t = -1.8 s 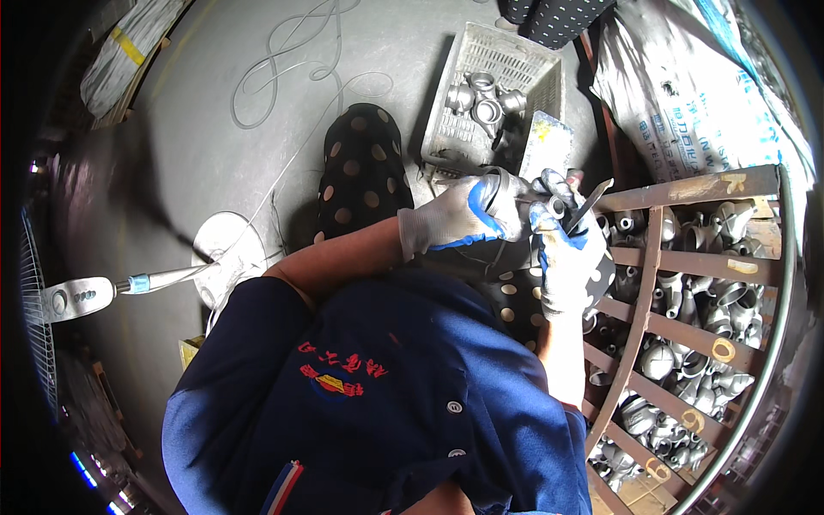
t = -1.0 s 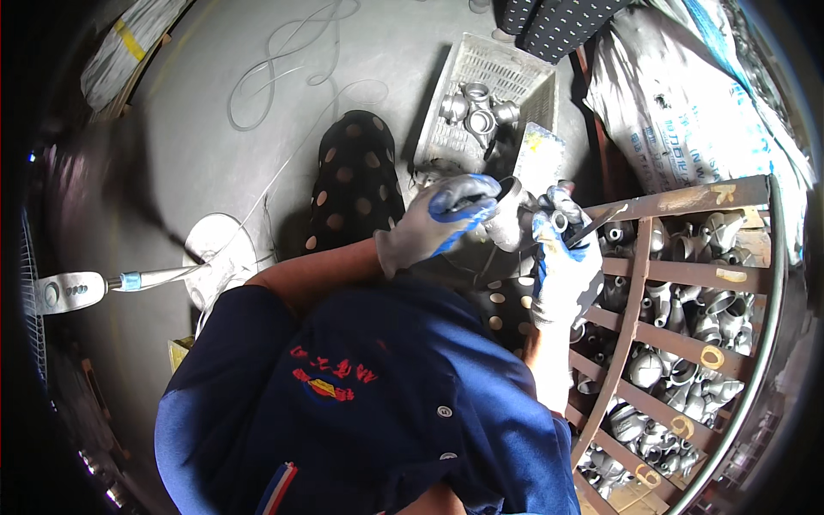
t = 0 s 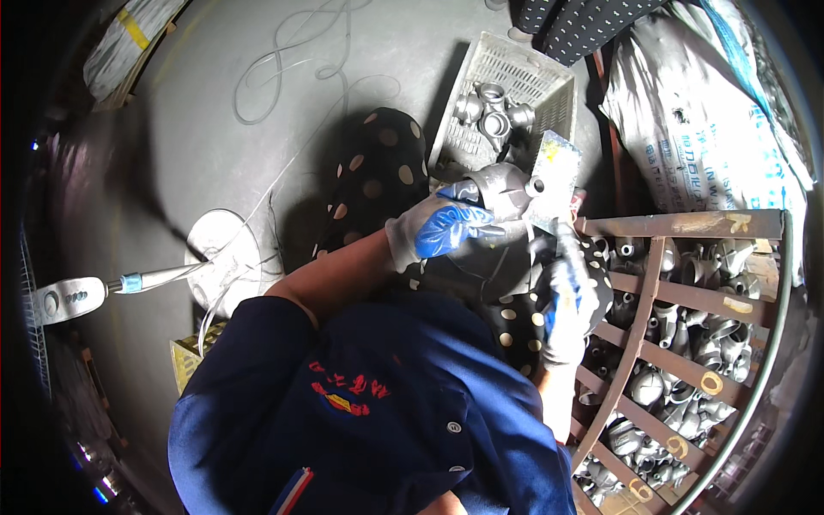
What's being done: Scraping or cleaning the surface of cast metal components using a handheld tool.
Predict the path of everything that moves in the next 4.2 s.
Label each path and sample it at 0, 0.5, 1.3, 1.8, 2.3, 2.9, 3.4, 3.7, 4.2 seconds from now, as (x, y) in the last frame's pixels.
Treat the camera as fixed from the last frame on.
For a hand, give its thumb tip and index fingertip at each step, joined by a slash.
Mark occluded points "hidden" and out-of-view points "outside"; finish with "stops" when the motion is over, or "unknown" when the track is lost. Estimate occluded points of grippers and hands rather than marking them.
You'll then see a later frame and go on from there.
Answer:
flat metal scraper blade: (568, 245) (518, 235) (519, 235) (523, 230) (511, 232) (517, 231) (522, 231) (519, 233) (507, 234)
left hand: (488, 217)/(509, 188) (476, 217)/(490, 202) (465, 219)/(484, 213) (471, 205)/(492, 193) (466, 207)/(486, 196) (474, 211)/(488, 200) (473, 193)/(494, 196) (469, 184)/(492, 201) (472, 199)/(492, 205)
right hand: (558, 262)/(565, 228) (514, 255)/(515, 231) (516, 261)/(515, 244) (524, 253)/(521, 229) (516, 264)/(510, 237) (525, 259)/(519, 238) (529, 263)/(524, 238) (515, 256)/(518, 236) (507, 264)/(506, 239)

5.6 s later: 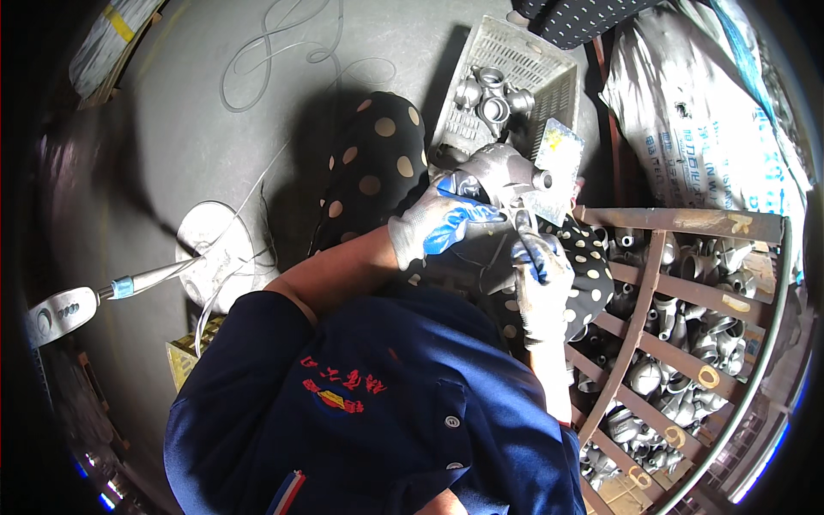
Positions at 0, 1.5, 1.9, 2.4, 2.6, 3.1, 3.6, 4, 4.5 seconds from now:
gray cast metal pipe fitting: (497, 175) (504, 186) (502, 188) (500, 193) (495, 203) (508, 225) (527, 226) (509, 206) (497, 195)
flat metal scraper blade: (524, 227) (533, 229) (523, 239) (531, 250) (564, 256) (555, 256) (600, 259) (579, 226) (569, 215)
left hand: (478, 180)/(502, 195) (483, 203)/(502, 195) (480, 204)/(498, 197) (491, 209)/(506, 189) (491, 209)/(499, 190) (505, 234)/(512, 222) (483, 194)/(496, 195) (496, 173)/(531, 189) (477, 153)/(518, 178)
right hand: (521, 254)/(521, 232) (535, 258)/(529, 234) (529, 264)/(521, 240) (525, 272)/(526, 247) (539, 274)/(542, 249) (518, 258)/(540, 227) (548, 249)/(566, 230) (543, 236)/(571, 206) (565, 224)/(566, 205)

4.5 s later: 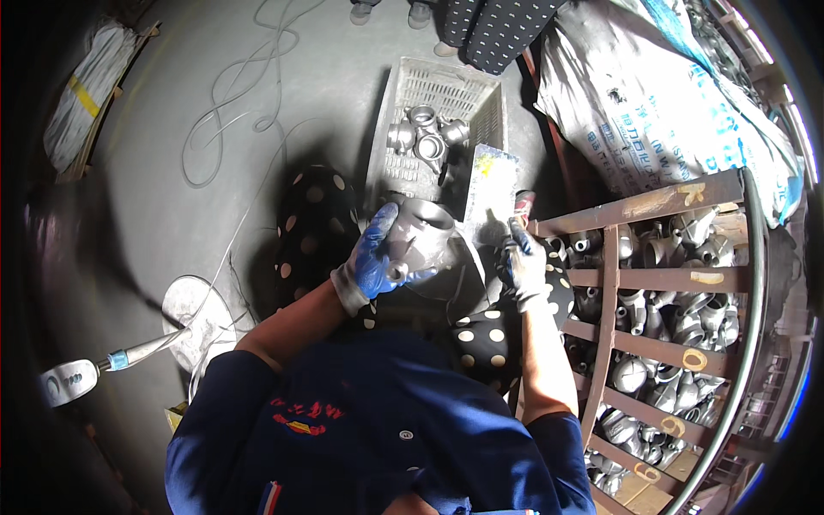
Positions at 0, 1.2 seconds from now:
right hand: (510, 245)/(509, 226) (515, 201)/(512, 197)

